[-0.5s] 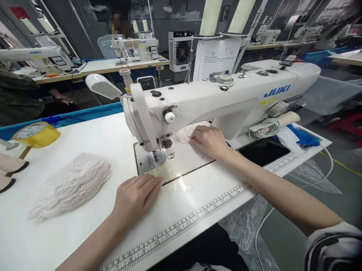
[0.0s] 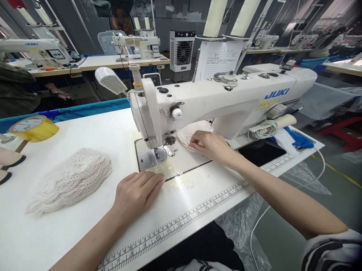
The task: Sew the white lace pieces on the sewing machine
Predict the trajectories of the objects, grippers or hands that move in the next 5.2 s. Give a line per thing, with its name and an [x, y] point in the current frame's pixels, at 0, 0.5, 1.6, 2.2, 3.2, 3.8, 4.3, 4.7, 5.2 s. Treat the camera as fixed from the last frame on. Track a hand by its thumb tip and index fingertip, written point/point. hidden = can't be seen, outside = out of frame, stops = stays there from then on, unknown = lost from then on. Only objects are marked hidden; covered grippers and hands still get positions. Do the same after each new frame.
white lace piece: [192, 135] [195, 139] [160, 195] [154, 193] [152, 195] [148, 197] [150, 201] [161, 194] [164, 183]
left hand: [159, 180]/[164, 177] [162, 183]/[165, 168] [156, 175]/[149, 172] [151, 177]/[150, 179] [153, 180]/[154, 182] [152, 184]/[155, 179] [153, 183]/[159, 178] [156, 178]/[155, 169] [160, 183]/[164, 173]
right hand: [192, 143]/[194, 146] [189, 148]/[193, 152] [162, 179]/[164, 176] [162, 175]/[159, 173] [165, 179]/[159, 179] [170, 185]/[160, 189] [168, 187]/[167, 194] [162, 169]/[163, 173] [174, 156]/[178, 157]

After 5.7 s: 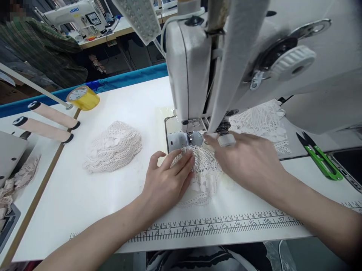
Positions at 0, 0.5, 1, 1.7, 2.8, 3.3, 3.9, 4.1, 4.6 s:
white lace piece: [201, 175] [198, 169] [199, 166] [198, 163] [194, 146] [194, 153] [194, 149] [194, 148] [193, 144]
left hand: [191, 168]/[198, 157] [194, 165]/[195, 152] [194, 165]/[194, 150] [194, 163]/[194, 147] [190, 152]/[184, 162] [188, 167]/[195, 162] [187, 164]/[195, 156] [186, 159]/[194, 151] [185, 153]/[193, 149]
right hand: [223, 149]/[207, 145] [215, 151]/[203, 146] [216, 150]/[200, 143] [215, 148]/[200, 141] [209, 146]/[200, 147] [211, 159]/[203, 164] [208, 154]/[201, 159] [207, 150]/[202, 156] [203, 146]/[198, 149]

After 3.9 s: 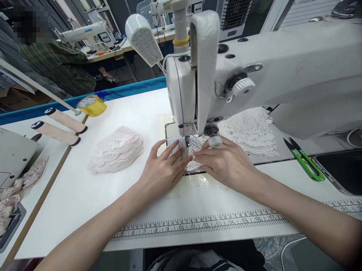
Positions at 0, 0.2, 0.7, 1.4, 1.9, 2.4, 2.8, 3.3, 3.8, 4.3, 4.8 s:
white lace piece: [191, 151] [191, 150] [190, 147] [188, 150] [187, 146] [186, 144] [184, 143] [183, 139] [178, 134] [177, 131] [189, 166]
left hand: [184, 165]/[192, 158] [184, 160]/[192, 154] [183, 155]/[191, 152] [184, 168]/[192, 160] [184, 158]/[191, 151] [188, 166]/[192, 157] [189, 164]/[191, 155] [188, 162]/[191, 150] [189, 160]/[189, 146] [186, 157]/[185, 143] [182, 156]/[189, 150]
right hand: [204, 156]/[198, 161] [203, 153]/[198, 158] [200, 149]/[195, 152] [197, 156]/[193, 157] [200, 146]/[194, 150] [196, 155]/[192, 152] [196, 153]/[194, 148] [196, 151]/[195, 147] [195, 150]/[198, 151] [197, 149]/[199, 151] [203, 154]/[191, 154]

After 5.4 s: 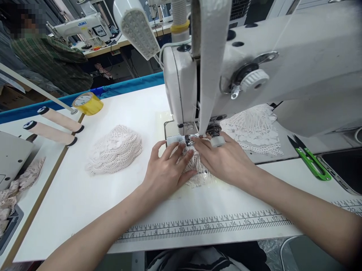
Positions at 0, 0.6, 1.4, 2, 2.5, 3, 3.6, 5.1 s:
white lace piece: [196, 165] [194, 162] [193, 158] [193, 157] [192, 155] [191, 153] [190, 148] [180, 136]
left hand: [196, 168]/[194, 151] [195, 172]/[194, 154] [182, 170]/[192, 157] [182, 167]/[192, 155] [184, 163]/[191, 154] [185, 164]/[192, 157] [189, 168]/[192, 159] [188, 157]/[188, 144]
right hand: [203, 150]/[195, 143] [200, 153]/[197, 154] [206, 159]/[196, 166] [207, 157]/[197, 163] [210, 154]/[196, 157] [205, 154]/[195, 158] [200, 158]/[196, 161] [195, 152]/[193, 147]

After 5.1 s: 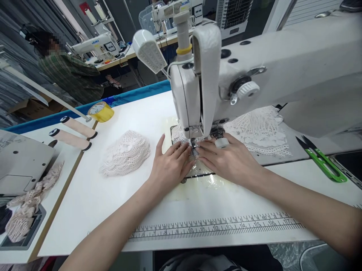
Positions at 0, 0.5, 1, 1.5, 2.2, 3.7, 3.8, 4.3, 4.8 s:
white lace piece: [186, 139] [183, 134] [194, 191] [184, 177] [184, 176] [184, 174] [184, 174] [183, 177] [186, 182]
left hand: [193, 159]/[193, 146] [190, 156]/[186, 141] [189, 171]/[189, 165] [177, 163]/[180, 159] [190, 168]/[180, 173] [181, 166]/[176, 178] [182, 166]/[176, 179] [183, 168]/[178, 181] [180, 172]/[195, 169]
right hand: [200, 153]/[198, 149] [204, 149]/[203, 148] [203, 150]/[201, 150] [195, 170]/[192, 169] [197, 163]/[194, 159] [200, 165]/[194, 167] [200, 165]/[193, 167] [200, 168]/[193, 169] [206, 175]/[196, 180]

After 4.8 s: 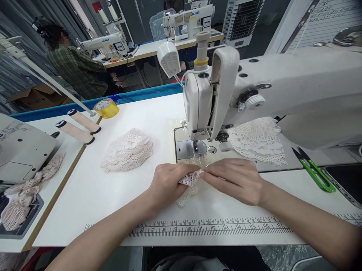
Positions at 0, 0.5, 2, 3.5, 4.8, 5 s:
white lace piece: [189, 182] [191, 182] [195, 161] [193, 154] [195, 152] [193, 151]
left hand: [184, 172]/[199, 170] [183, 172]/[198, 171] [197, 167]/[202, 158] [199, 174]/[198, 166] [195, 160]/[195, 161] [195, 168]/[199, 161]
right hand: [209, 176]/[200, 181] [204, 174]/[200, 176] [210, 157]/[203, 155] [210, 157]/[201, 156] [204, 157]/[201, 159] [208, 160]/[205, 166]

